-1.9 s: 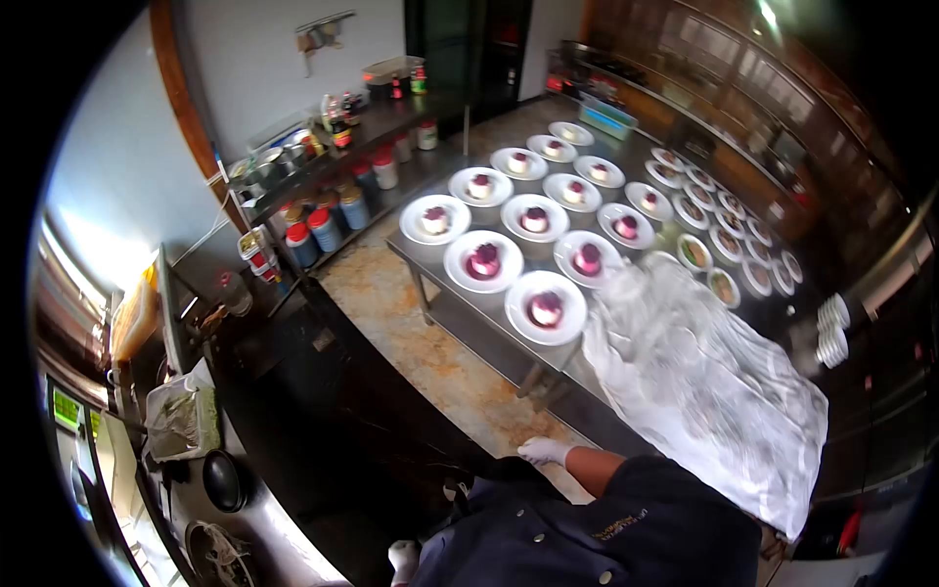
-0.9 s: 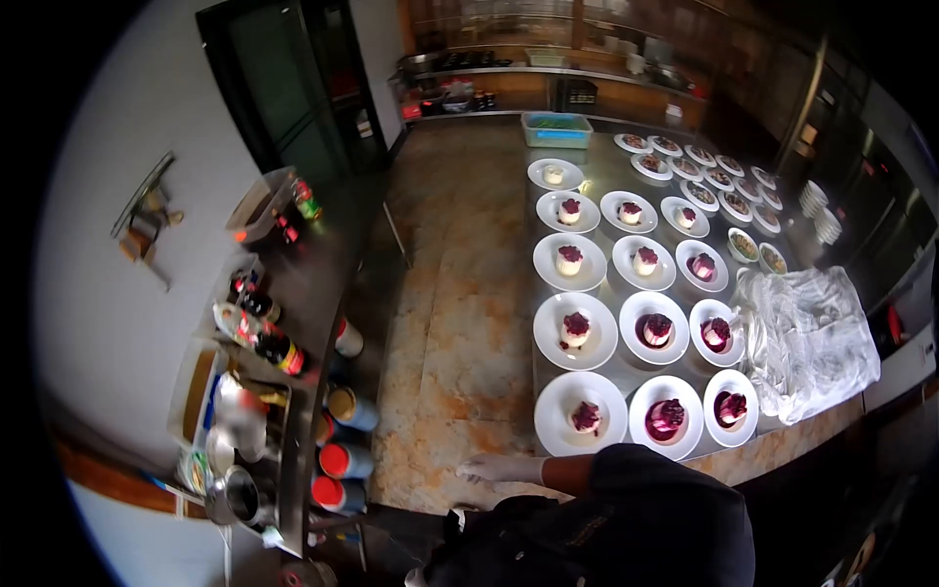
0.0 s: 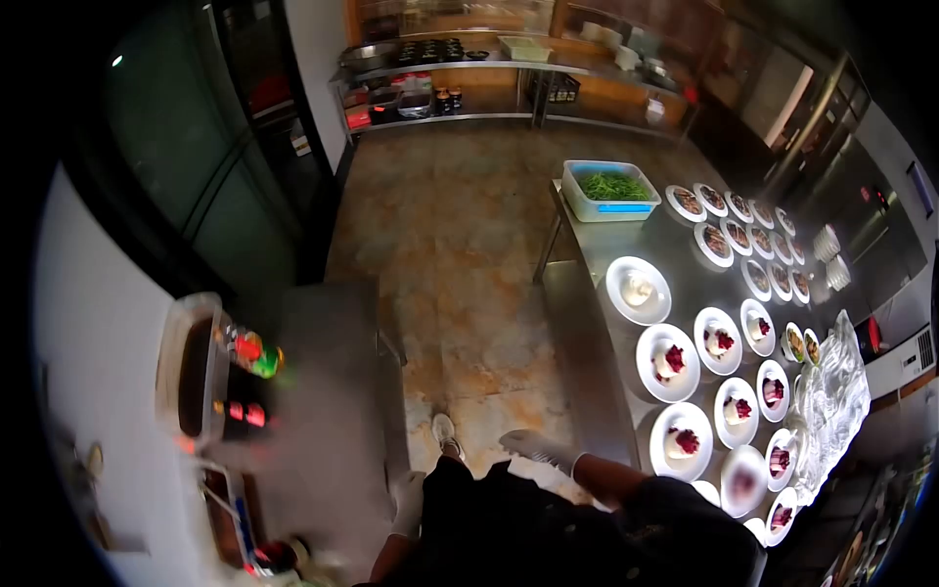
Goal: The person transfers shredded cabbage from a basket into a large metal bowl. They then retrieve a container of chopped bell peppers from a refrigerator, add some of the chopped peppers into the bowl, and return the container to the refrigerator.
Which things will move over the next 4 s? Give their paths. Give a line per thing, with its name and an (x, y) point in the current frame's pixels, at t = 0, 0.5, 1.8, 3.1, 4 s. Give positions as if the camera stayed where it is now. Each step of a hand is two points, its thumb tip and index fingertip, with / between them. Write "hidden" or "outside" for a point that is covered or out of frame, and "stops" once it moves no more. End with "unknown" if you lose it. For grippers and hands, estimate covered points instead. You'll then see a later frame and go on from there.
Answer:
large stainless steel bowl: (659, 76) (659, 76) (659, 76) (664, 71) (631, 64)
left hand: (424, 474)/(426, 477) (427, 252)/(426, 257) (551, 90)/(549, 93) (595, 74)/(595, 75) (571, 57)/(568, 60)
right hand: (502, 438)/(501, 443) (523, 252)/(516, 260) (616, 118)/(616, 117) (663, 72)/(662, 74) (642, 61)/(641, 63)

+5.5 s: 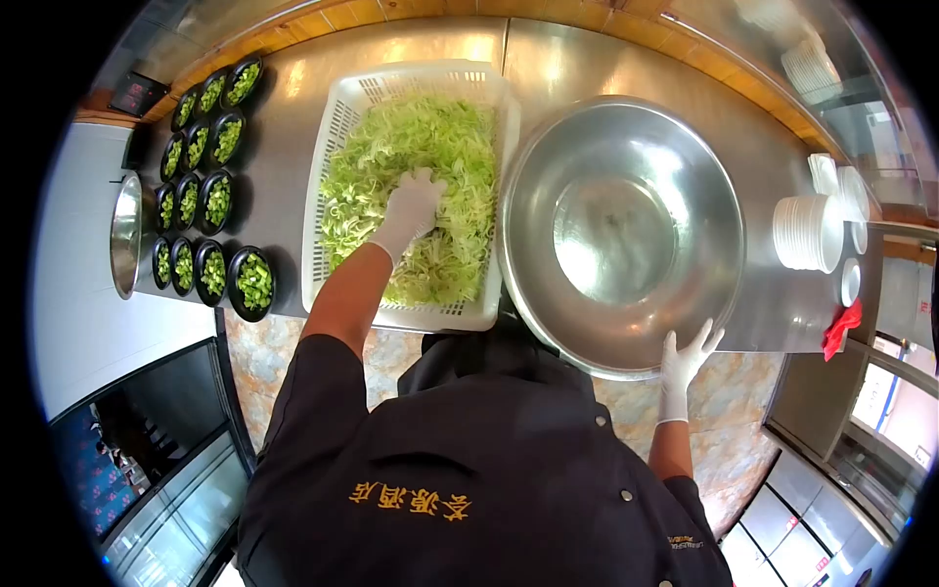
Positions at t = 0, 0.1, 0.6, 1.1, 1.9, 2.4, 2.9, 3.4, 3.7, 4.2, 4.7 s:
large stainless steel bowl: (621, 239) (643, 255) (693, 335) (717, 348) (679, 238) (622, 213) (651, 255) (667, 273) (682, 276) (653, 266) (618, 232)
shredded green cabbage: (411, 198) (409, 197) (605, 211) (626, 256) stops
left hand: (429, 214)/(440, 189) (427, 204)/(435, 188) (615, 264)/(624, 188) (400, 246)/(400, 222) (416, 173)/(386, 103) (409, 159)/(401, 123) (515, 166)/(515, 123) (483, 234)/(478, 189) (456, 225)/(458, 206) (544, 276)/(540, 198) (406, 234)/(399, 172)
right hand: (675, 336)/(712, 321) (673, 332)/(704, 313) (668, 337)/(681, 319) (666, 345)/(668, 332) (663, 344)/(662, 339) (700, 340)/(717, 335) (691, 342)/(700, 336) (691, 343)/(702, 336) (705, 335)/(729, 329) (710, 322)/(735, 314) (709, 322)/(733, 310)

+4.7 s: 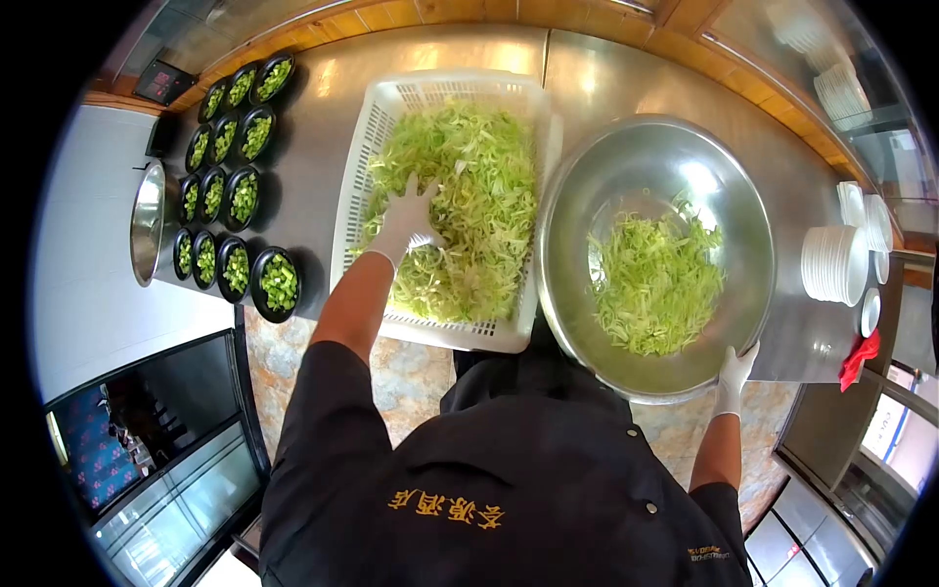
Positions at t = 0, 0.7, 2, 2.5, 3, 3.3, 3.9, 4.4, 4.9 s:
left hand: (442, 245)/(436, 182) (527, 206)/(527, 178) (456, 262)/(454, 244) (639, 297)/(643, 229) (416, 275)/(402, 223) (424, 257)/(417, 216) (449, 231)/(449, 198) (641, 284)/(650, 221) (499, 239)/(517, 178)

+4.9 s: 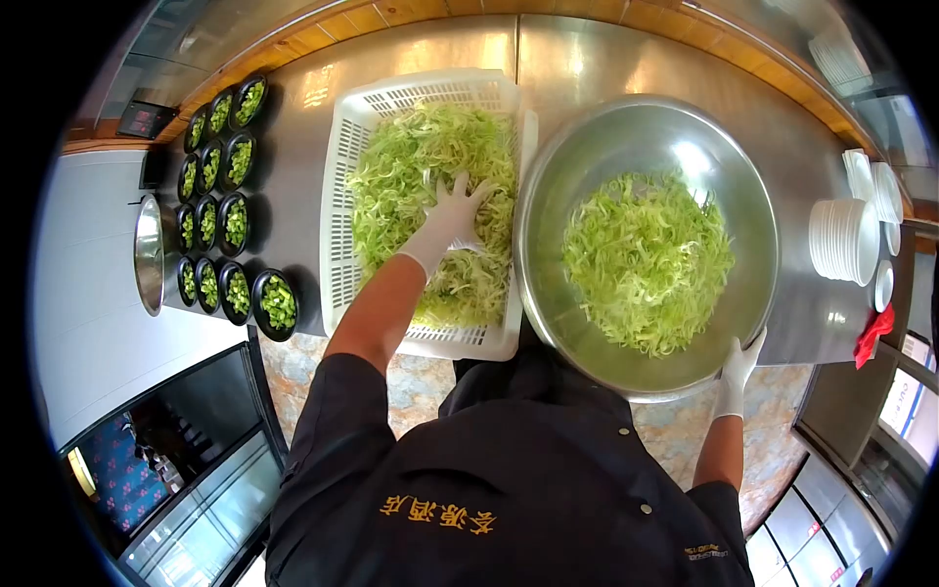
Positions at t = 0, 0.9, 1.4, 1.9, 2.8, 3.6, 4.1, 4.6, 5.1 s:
left hand: (480, 246)/(493, 181) (603, 287)/(608, 205) (490, 311)/(484, 244) (479, 273)/(477, 248) (443, 309)/(403, 253) (453, 274)/(441, 247) (601, 257)/(585, 198) (451, 209)/(424, 158) (445, 201)/(431, 174)

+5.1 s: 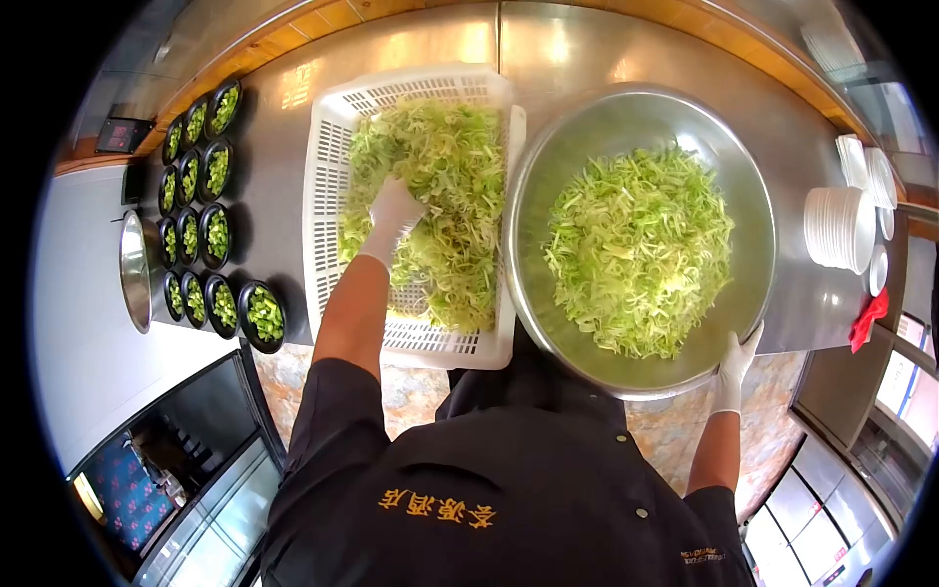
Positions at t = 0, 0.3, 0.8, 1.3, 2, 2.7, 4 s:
left hand: (429, 203)/(413, 175) (400, 208)/(380, 170) (619, 274)/(619, 202) (482, 175)/(480, 122) (463, 223)/(460, 194) (600, 287)/(591, 204) (462, 281)/(456, 238)

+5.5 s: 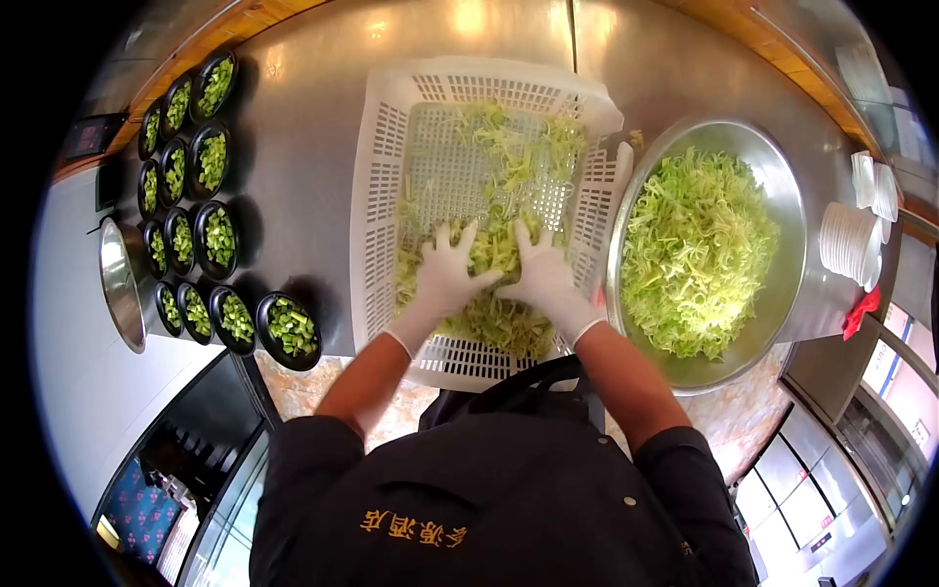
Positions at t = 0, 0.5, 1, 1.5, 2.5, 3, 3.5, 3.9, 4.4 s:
left hand: (497, 276)/(473, 223) (494, 285)/(476, 251) (774, 319)/(778, 261) (442, 306)/(416, 284) (596, 316)/(566, 263) (681, 344)/(681, 318) (439, 285)/(411, 259) (366, 294)/(355, 279) outside/(299, 569)
right hand: (503, 287)/(525, 223) (490, 311)/(492, 253) (770, 329)/(805, 295) (614, 361)/(621, 311) (590, 343)/(629, 279) (765, 343)/(774, 327) (736, 340)/(750, 318) (576, 369)/(580, 361) (600, 395)/(590, 366)

